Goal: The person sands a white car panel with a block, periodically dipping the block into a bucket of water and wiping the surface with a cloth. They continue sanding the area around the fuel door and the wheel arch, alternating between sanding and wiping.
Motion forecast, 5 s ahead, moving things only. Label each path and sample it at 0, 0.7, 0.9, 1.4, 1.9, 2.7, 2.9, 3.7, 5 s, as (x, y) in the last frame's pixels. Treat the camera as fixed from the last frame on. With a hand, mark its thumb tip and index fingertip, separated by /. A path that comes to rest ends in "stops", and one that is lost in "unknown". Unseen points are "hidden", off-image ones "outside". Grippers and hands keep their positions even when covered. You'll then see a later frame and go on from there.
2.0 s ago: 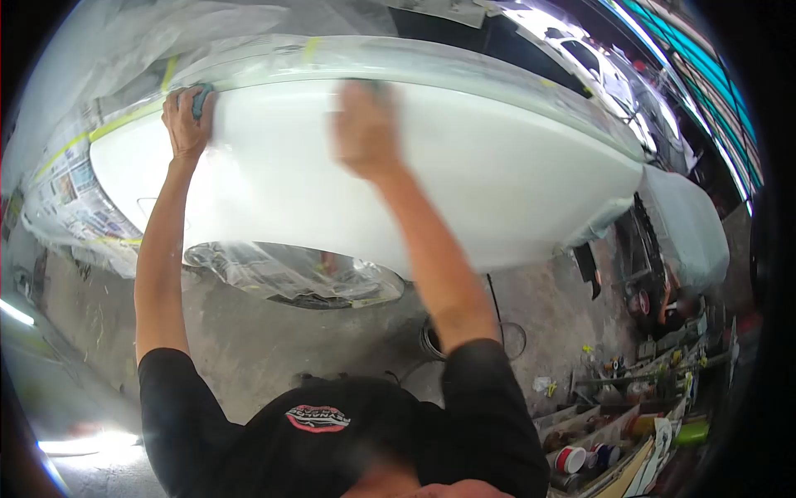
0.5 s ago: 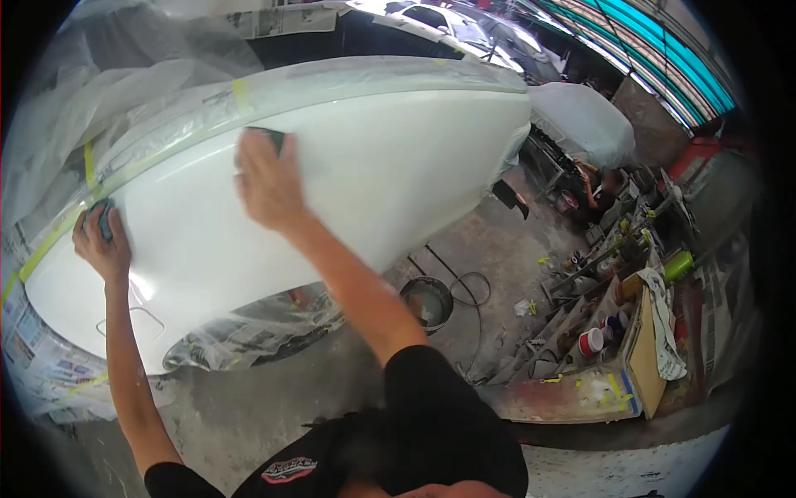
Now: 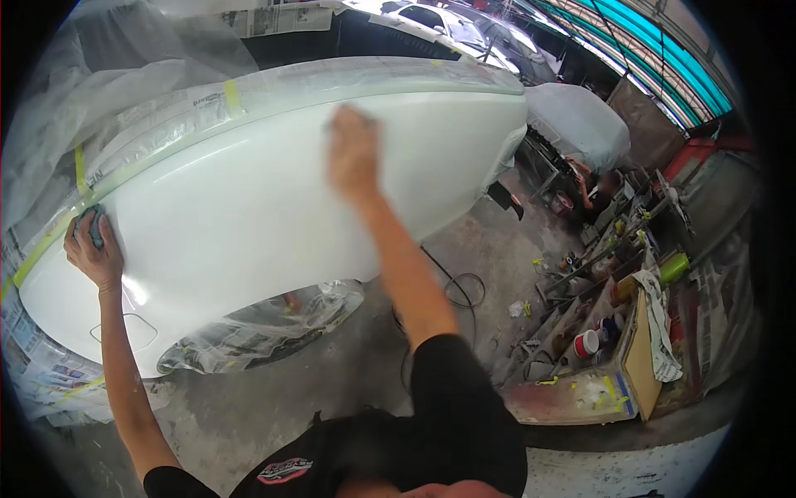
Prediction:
blue cloth: (93, 227) (93, 225) (93, 225) (93, 224) (94, 225) (327, 380) (350, 360) (350, 378) (368, 360)
dark sanding block: (352, 122) (214, 189) (405, 140) (396, 127) (387, 130) (368, 368) (376, 357) (415, 314) hidden
black water bucket: (421, 311) (421, 311) (421, 311) (421, 311) (421, 311) (421, 311) (421, 311) (421, 304) (364, 366)
left hand: (100, 218)/(89, 211) (103, 217)/(91, 212) (103, 217)/(91, 212) (102, 214)/(90, 209) (103, 213)/(90, 208) (342, 379)/(339, 378) (364, 359)/(358, 365) (355, 387)/(349, 369) (368, 367)/(366, 354)
right hand: (335, 137)/(339, 115) (210, 232)/(203, 194) (367, 138)/(403, 129) (369, 127)/(398, 115) (353, 136)/(383, 122) (388, 360)/(372, 358) (389, 352)/(384, 344) (407, 318)/(411, 312) (382, 368)/(388, 366)

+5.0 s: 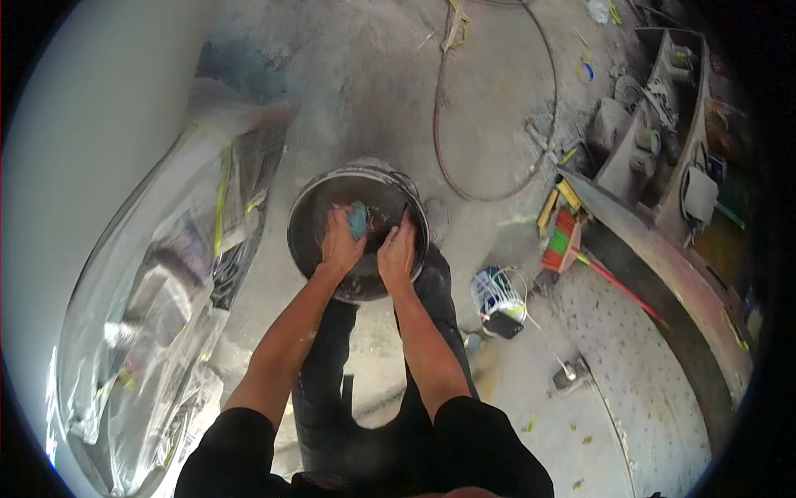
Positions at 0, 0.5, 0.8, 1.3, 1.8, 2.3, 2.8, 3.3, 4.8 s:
blue cloth: (357, 219) (345, 220) (336, 221) hidden hidden hidden hidden hidden hidden
left hand: (366, 234)/(347, 209) (355, 216)/(346, 197) (342, 235)/(331, 202) unknown
right hand: (394, 226)/(405, 210) (361, 201)/(368, 196) (382, 224)/(382, 201) unknown

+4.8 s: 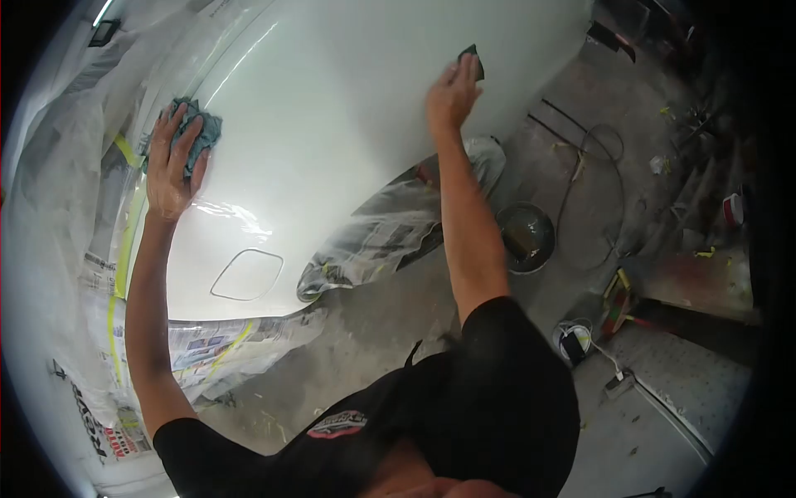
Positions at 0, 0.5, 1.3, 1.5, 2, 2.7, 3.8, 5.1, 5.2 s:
blue cloth: (193, 133) (193, 132) (257, 66) (263, 61) (193, 101) (198, 101) stops
dark sanding block: (470, 65) (441, 71) (245, 170) (261, 115) (243, 102) (282, 114) (434, 60) (316, 103) (406, 52)
left hand: (200, 144)/(197, 116) (202, 143)/(200, 115) (269, 72)/(250, 61) (278, 63)/(247, 61) (206, 111)/(190, 87) (205, 107)/(195, 84) (207, 107)/(201, 84) (204, 109)/(195, 85) (204, 109)/(195, 86)
right hand: (441, 69)/(456, 56) (413, 77)/(432, 60) (257, 209)/(236, 181) (266, 135)/(251, 97) (244, 136)/(234, 95) (288, 155)/(267, 129) (401, 79)/(430, 53) (366, 75)/(359, 50) (406, 62)/(415, 38)

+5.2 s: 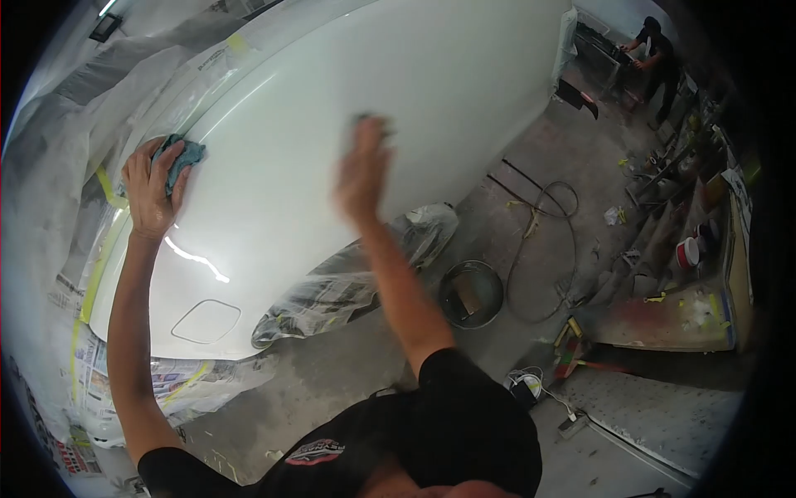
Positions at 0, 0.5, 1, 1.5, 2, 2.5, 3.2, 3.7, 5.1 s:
blue cloth: (180, 157) (181, 155) (176, 154) (167, 162) (153, 162) (154, 160) (174, 160) (179, 154) (186, 168)
dark sanding block: (371, 129) (406, 76) (421, 28) (320, 54) (219, 124) (203, 141) (365, 64) (419, 140) (270, 237)
left hand: (183, 166)/(177, 143) (180, 164)/(174, 140) (177, 161)/(170, 139) (174, 160)/(159, 154) (160, 156)/(148, 152) (163, 156)/(150, 152) (183, 161)/(171, 144) (186, 157)/(176, 138) (197, 163)/(202, 147)
right hand: (369, 139)/(381, 115) (372, 100)/(397, 72) (364, 53)/(395, 24) (281, 97)/(291, 57) (224, 160)/(206, 130) (205, 169)/(195, 134) (312, 91)/(340, 60) (371, 141)/(404, 128) (263, 248)/(279, 216)

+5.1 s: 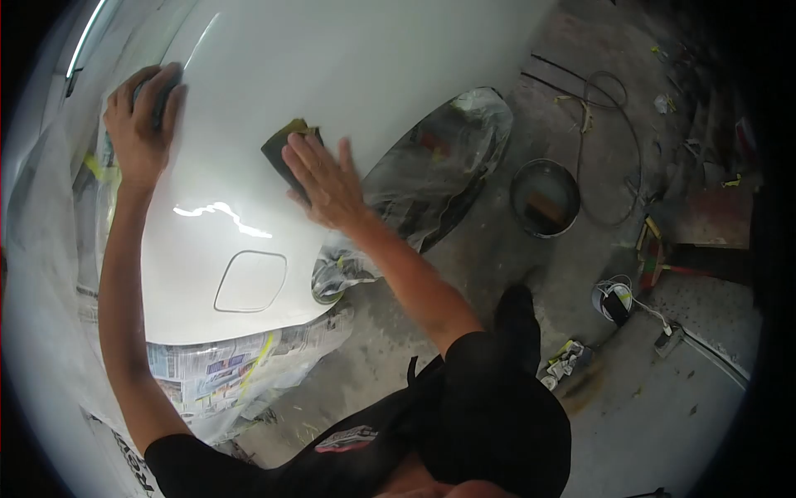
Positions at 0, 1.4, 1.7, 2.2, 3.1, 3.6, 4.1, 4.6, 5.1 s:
dark sanding block: (294, 152) (341, 158) (480, 55) (489, 49) (404, 34) (404, 22) (467, 31) (487, 51) (506, 46)
right hand: (289, 170)/(296, 121) (359, 156)/(366, 128) (459, 68)/(473, 59) (461, 54)/(484, 48) (360, 78)/(383, 44) (366, 45)/(391, 17) (434, 45)/(448, 29) (468, 60)/(480, 52) (491, 40)/(503, 42)

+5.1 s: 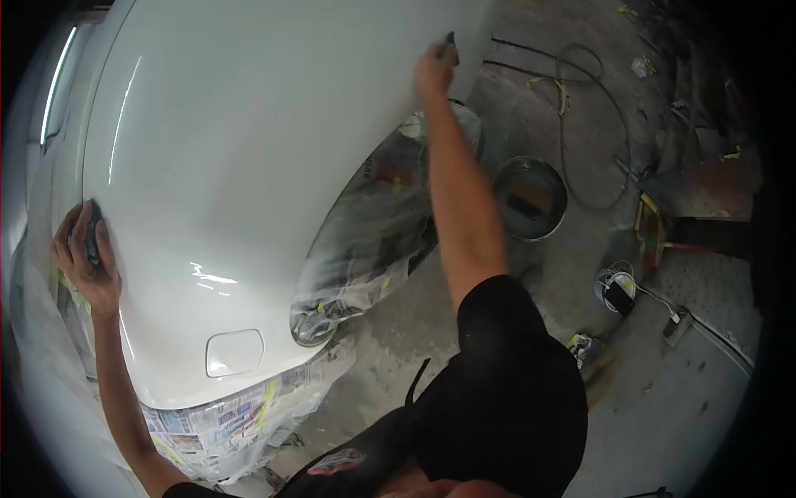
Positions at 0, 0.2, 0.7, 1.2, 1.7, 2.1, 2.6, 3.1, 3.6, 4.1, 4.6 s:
dark sanding block: (448, 50) (238, 160) (225, 130) (182, 248) (140, 180) (247, 235) (294, 257) (357, 142) (434, 85) (438, 84) (331, 176)
left hand: (96, 222)/(89, 205) (95, 221)/(86, 201) (101, 223)/(84, 217) (91, 230)/(82, 239) (85, 227)/(75, 229) (92, 223)/(82, 222) (92, 220)/(86, 212) stops
right hand: (428, 47)/(444, 45) (273, 166)/(267, 128) (232, 175)/(222, 138) (196, 252)/(173, 218) (154, 215)/(131, 170) (242, 245)/(241, 205) (283, 265)/(302, 235) (338, 176)/(361, 145) (414, 85)/(428, 84) (438, 80)/(440, 83) (319, 210)/(336, 175)

